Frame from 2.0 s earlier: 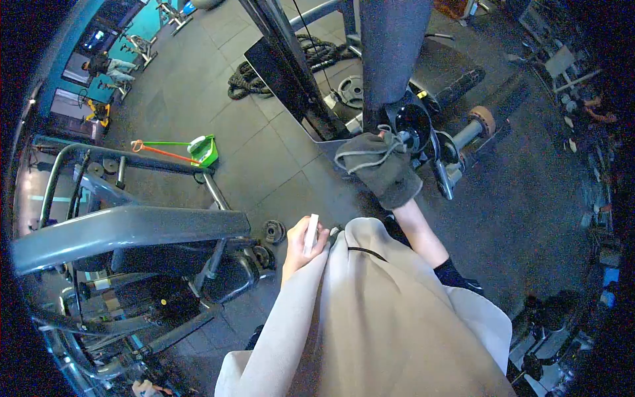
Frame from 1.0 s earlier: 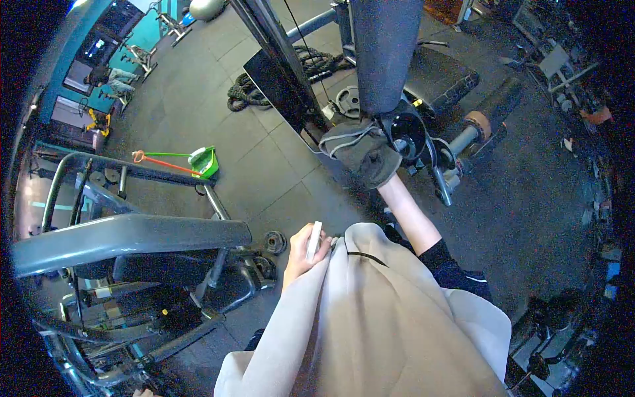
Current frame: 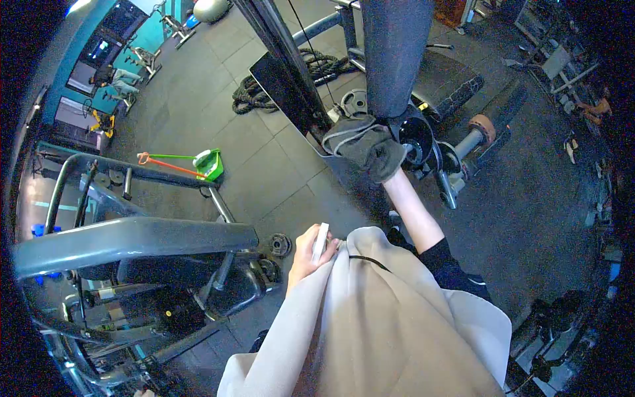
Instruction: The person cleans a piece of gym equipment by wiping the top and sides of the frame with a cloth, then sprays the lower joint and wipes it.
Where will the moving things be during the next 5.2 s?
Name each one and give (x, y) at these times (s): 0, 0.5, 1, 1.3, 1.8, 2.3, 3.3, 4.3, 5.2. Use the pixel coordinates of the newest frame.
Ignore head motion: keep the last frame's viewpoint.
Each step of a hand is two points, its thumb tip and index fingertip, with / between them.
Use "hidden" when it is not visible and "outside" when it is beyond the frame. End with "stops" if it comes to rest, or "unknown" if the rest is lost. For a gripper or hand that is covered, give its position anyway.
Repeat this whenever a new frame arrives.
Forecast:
dark gray cleaning cloth: (365, 147) (394, 184) (374, 160) (370, 165) (393, 187) (417, 212) (440, 155) (395, 187) (419, 186)
spray bottle with white trigger head: (321, 244) (318, 249) (315, 244) (320, 252) (311, 262) (326, 243) (351, 160) (265, 33) (331, 122)
left hand: (335, 241)/(328, 236) (333, 245)/(325, 241) (329, 242)/(322, 237) (333, 249)/(326, 245) (324, 258)/(317, 255) (336, 241)/(334, 236) (365, 146)/(368, 146) (281, 10)/(288, 17) (345, 108)/(339, 113)
right hand: (371, 134)/(355, 130) (392, 162)/(386, 154) (382, 145)/(364, 139) (382, 144)/(363, 140) (405, 177)/(392, 171) (435, 200)/(425, 194) (469, 144)/(452, 127) (424, 196)/(425, 165) (434, 177)/(450, 159)

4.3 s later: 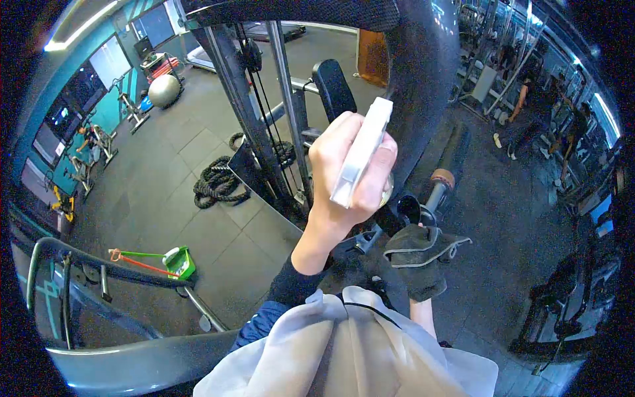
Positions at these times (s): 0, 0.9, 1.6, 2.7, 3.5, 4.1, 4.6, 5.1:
dark gray cleaning cloth: (422, 257) (433, 250) (424, 238) (399, 176) (388, 155) (428, 82) (390, 167) (394, 142)
spray bottle with white trigger head: (364, 159) (360, 220) (344, 247) (317, 264) (327, 269) (321, 270) (326, 271) (328, 274)
left hand: (387, 143)/(383, 146) (371, 206)/(365, 210) (357, 234)/(353, 235) (327, 251)/(325, 254) (337, 260)/(336, 260) (333, 258)/(331, 259) (337, 262)/(335, 261) (339, 265)/(337, 263)
right hand: (446, 255)/(438, 234) (444, 240)/(449, 222) (430, 229)/(446, 215) (378, 188)/(366, 182) (369, 176)/(357, 165) (398, 124)/(382, 114) (373, 190)/(361, 178) (377, 173)/(364, 162)

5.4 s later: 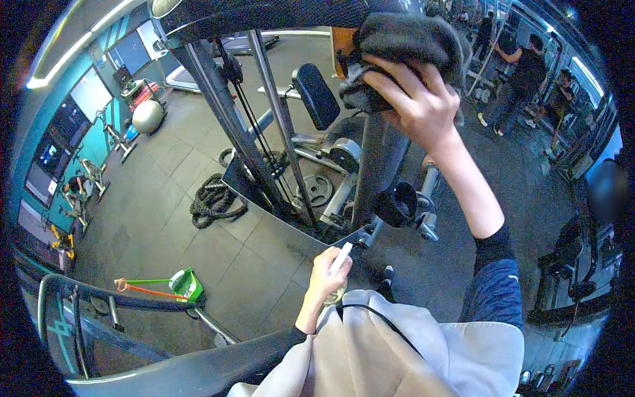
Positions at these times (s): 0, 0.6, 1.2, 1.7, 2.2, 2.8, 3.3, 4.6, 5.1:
dark gray cleaning cloth: (405, 50) (365, 188) (407, 49) (376, 154) (360, 155) (384, 105) (361, 185) (359, 179) (388, 87)
right hand: (384, 91)/(363, 79) (356, 206)/(350, 199) (386, 89)/(367, 81) (366, 177)/(355, 171) (364, 183)/(352, 177) (368, 130)/(351, 118) (354, 203)/(347, 197) (353, 201)/(349, 196) (370, 123)/(356, 102)

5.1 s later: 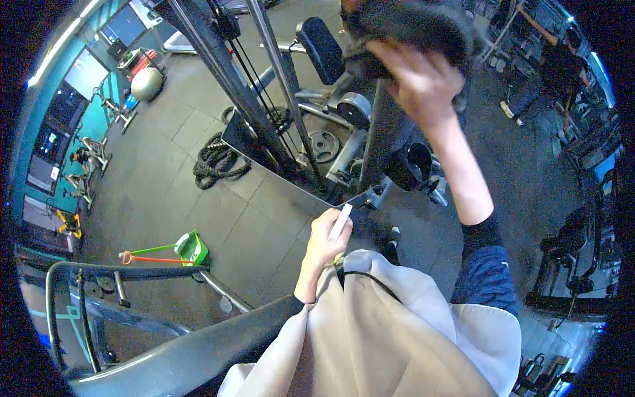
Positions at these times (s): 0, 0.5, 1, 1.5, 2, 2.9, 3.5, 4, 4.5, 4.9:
dark gray cleaning cloth: (410, 32) (371, 172) (400, 26) (354, 136) (372, 99) (375, 165) (431, 15) (374, 103) (359, 150) (357, 150)
spray bottle with white trigger head: (339, 230) (336, 230) (336, 230) (334, 229) (336, 231) (342, 232) (346, 236) (342, 239) (336, 246) (320, 253)
left hand: (349, 223)/(347, 221) (346, 223)/(344, 222) (346, 222)/(345, 221) (345, 221)/(342, 220) (346, 223)/(344, 221) (352, 227)/(350, 225) (356, 231)/(354, 231) (353, 234)/(351, 234) (346, 240)/(344, 239) (328, 244)/(328, 244)
right hand: (386, 73)/(370, 46) (366, 189)/(364, 187) (385, 64)/(361, 51) (355, 160)/(339, 144) (362, 133)/(358, 129) (366, 182)/(366, 180) (402, 36)/(376, 16) (372, 133)/(356, 118) (351, 176)/(351, 172) (351, 172)/(351, 169)

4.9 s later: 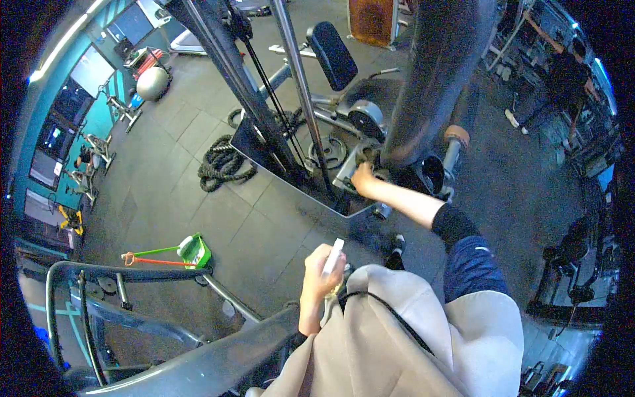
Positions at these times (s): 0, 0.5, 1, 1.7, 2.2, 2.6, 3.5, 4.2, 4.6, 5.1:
dark gray cleaning cloth: (368, 159) (426, 146) (425, 132) (458, 171) (442, 168) (453, 167) (479, 180) (473, 182) (470, 191) (464, 196)
spray bottle with white trigger head: (333, 265) (359, 247) (406, 242) (456, 250) (465, 250) (455, 253) (482, 211) (463, 237) (478, 222) (457, 239)
left hand: (342, 256)/(342, 256) (369, 240)/(367, 240) (412, 233)/(411, 234) (458, 240)/(456, 241) (465, 240)/(463, 239) (455, 242)/(452, 243) (488, 210)/(482, 199) (468, 228)/(462, 220) (485, 215)/(479, 207) (462, 230)/(456, 226)
right hand: (362, 181)/(361, 178) (431, 161)/(423, 159) (424, 139)/(414, 129) (458, 159)/(447, 157) (439, 162)/(438, 152) (464, 167)/(455, 165) (482, 182)/(473, 180) (487, 160)/(478, 159) (480, 174)/(469, 168) (478, 172)/(471, 163)

